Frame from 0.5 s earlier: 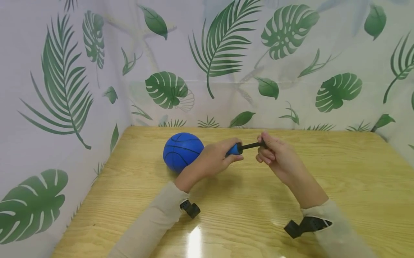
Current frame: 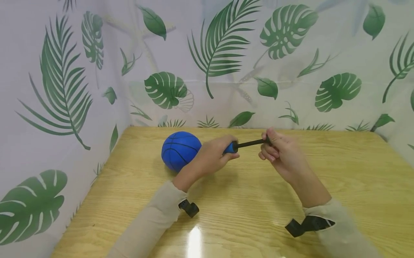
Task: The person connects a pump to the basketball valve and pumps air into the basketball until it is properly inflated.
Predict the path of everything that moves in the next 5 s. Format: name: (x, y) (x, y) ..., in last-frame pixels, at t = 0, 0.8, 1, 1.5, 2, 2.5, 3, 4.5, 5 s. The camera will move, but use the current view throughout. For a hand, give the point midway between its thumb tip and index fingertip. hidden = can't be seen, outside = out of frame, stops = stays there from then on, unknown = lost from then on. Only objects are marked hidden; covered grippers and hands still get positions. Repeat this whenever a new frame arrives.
small blue basketball: (181, 151) (181, 151) (181, 151) (181, 151) (181, 151) (181, 151) (181, 151) (192, 154) (191, 153)
blue hand pump: (223, 150) (226, 151) (224, 149) (227, 153) (225, 150) (230, 153) (228, 153) (233, 162) (233, 163)
left hand: (243, 147) (246, 149) (244, 148) (247, 151) (246, 149) (248, 153) (240, 155) (220, 152) (219, 153)
right hand: (268, 135) (262, 137) (271, 131) (255, 142) (259, 139) (250, 146) (251, 146) (243, 164) (243, 165)

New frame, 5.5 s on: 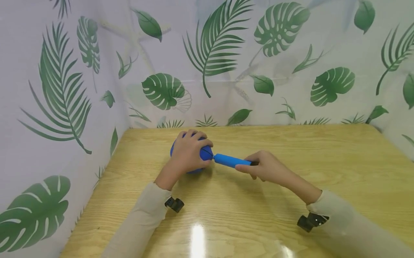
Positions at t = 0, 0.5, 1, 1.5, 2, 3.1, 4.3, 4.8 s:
blue hand pump: (234, 162) (235, 163) (236, 162) (237, 161) (238, 160) (275, 150) (268, 136) (261, 146)
right hand: (245, 168) (246, 168) (247, 166) (249, 162) (252, 161) (285, 154) (276, 140) (269, 148)

